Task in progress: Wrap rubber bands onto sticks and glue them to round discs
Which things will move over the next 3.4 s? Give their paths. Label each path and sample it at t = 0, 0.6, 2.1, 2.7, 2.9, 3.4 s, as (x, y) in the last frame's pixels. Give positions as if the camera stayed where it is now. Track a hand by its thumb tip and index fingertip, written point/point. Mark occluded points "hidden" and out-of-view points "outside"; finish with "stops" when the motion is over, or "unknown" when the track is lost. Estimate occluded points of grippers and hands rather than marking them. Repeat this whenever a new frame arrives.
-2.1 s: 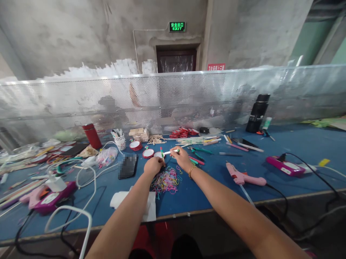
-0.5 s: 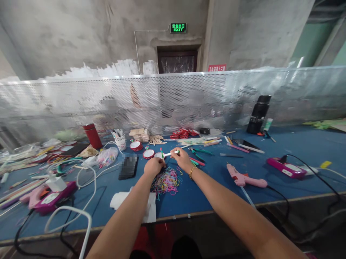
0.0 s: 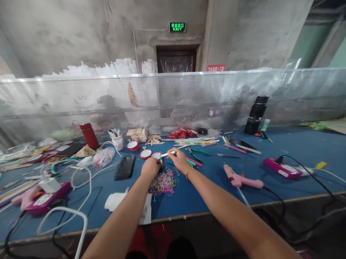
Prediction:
left hand: (162, 166)/(161, 166) (131, 160)/(128, 157) (125, 156)/(122, 159) (114, 170)/(119, 171) (117, 169)/(122, 170) (107, 154)/(112, 150)

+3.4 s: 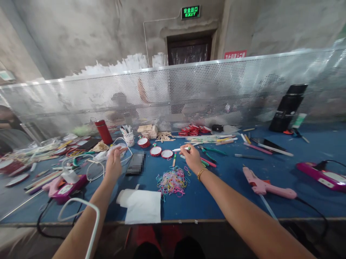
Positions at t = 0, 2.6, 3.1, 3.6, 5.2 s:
white marker pen: (181, 150) (191, 139) (185, 147) (182, 149) (187, 153)
left hand: (118, 150)/(123, 146) (181, 156)/(184, 155) (174, 149)/(173, 149) (173, 149)/(173, 149) (165, 145)/(167, 145)
right hand: (182, 148)/(182, 149) (196, 142)/(192, 139) (189, 149)/(186, 146) (187, 151)/(184, 149) (188, 153)/(188, 153)

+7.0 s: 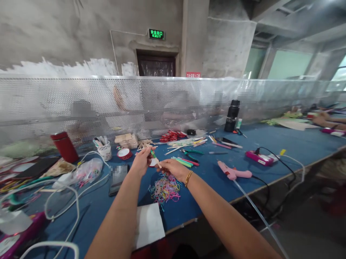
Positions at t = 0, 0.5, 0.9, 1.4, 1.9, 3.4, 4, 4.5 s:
wooden stick with colored bands: (155, 158) (158, 153) (158, 150) (162, 155) (157, 158) (162, 162) stops
pink hot glue gun: (232, 172) (232, 172) (232, 172) (232, 172) (231, 170) (181, 173) stops
left hand: (152, 147)/(154, 148) (156, 149)/(156, 148) (157, 147)/(157, 147) (159, 150)/(159, 149) (157, 150)/(156, 151) (162, 156)/(164, 155) stops
right hand: (158, 163)/(157, 167) (160, 160)/(160, 162) (171, 153)/(168, 152) (243, 174)/(234, 167) (234, 175)/(231, 170) (186, 177)/(177, 180) stops

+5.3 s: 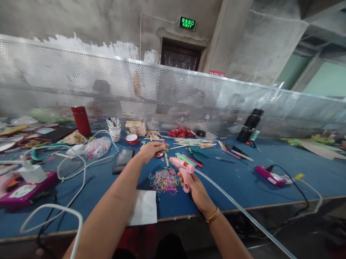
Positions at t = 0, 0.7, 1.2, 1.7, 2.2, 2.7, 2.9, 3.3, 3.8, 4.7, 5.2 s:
wooden stick with colored bands: (165, 154) (166, 155) (166, 155) (165, 155) (165, 154) (165, 154) (165, 154) (165, 153) (161, 141) (165, 146) (157, 141)
pink hot glue gun: (183, 168) (183, 168) (183, 168) (182, 169) (183, 169) (183, 168) (183, 168) (183, 168) (210, 165) (228, 177) (229, 176)
left hand: (167, 146)/(168, 146) (168, 148)/(169, 148) (167, 147)/(169, 148) (166, 147)/(168, 147) (166, 146)/(168, 147) (166, 146)/(168, 147) (167, 146)/(168, 147) (165, 145)/(167, 145) (157, 135)/(160, 133) (162, 140)/(164, 138) (155, 134)/(156, 133)
right hand: (187, 173)/(179, 175) (187, 173)/(179, 175) (186, 173)/(179, 175) (186, 173)/(179, 176) (186, 174)/(179, 175) (186, 174)/(179, 174) (186, 174)/(179, 174) (187, 173)/(180, 175) (213, 175)/(208, 169) (233, 173)/(227, 166) (208, 161)/(204, 157)

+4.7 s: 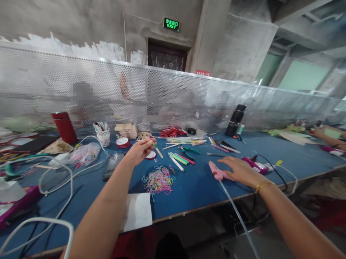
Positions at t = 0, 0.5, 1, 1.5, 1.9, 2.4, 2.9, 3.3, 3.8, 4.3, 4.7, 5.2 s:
wooden stick with colored bands: (156, 147) (148, 144) (152, 142) (148, 146) (144, 142) (141, 140) (144, 142) (142, 143) (141, 141) (142, 141) stops
round white disc with red rim: (151, 155) (151, 155) (151, 155) (151, 155) (151, 155) (150, 153) (157, 146) (153, 147) (148, 151) stops
left hand: (153, 142)/(155, 140) (146, 136)/(146, 135) (149, 136)/(149, 135) (145, 136)/(144, 136) (140, 135)/(140, 134) (136, 134)/(136, 132) (140, 135)/(140, 133) (140, 135)/(139, 134) (140, 136)/(140, 136) (141, 136)/(141, 136) (144, 136)/(144, 137) (146, 137)/(146, 138)
right hand: (222, 168)/(216, 161) (199, 158)/(195, 155) (232, 167)/(227, 163) (226, 166)/(225, 164) (160, 162)/(163, 151) (148, 158)/(156, 150) (158, 148)/(161, 143) (157, 147)/(156, 147) (154, 151)/(154, 151) stops

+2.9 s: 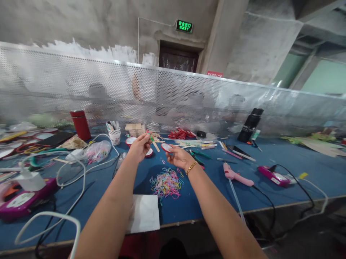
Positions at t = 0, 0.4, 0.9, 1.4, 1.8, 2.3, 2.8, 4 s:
round white disc with red rim: (167, 147) (163, 149) (158, 152) stops
left hand: (150, 135)/(151, 133) (150, 135)/(149, 134) (151, 136)/(150, 136) (152, 136)/(151, 136) (154, 137)/(154, 137) (157, 137)/(156, 138) stops
right hand: (167, 150)/(170, 144) (167, 148)/(166, 149) (163, 152)/(163, 152) stops

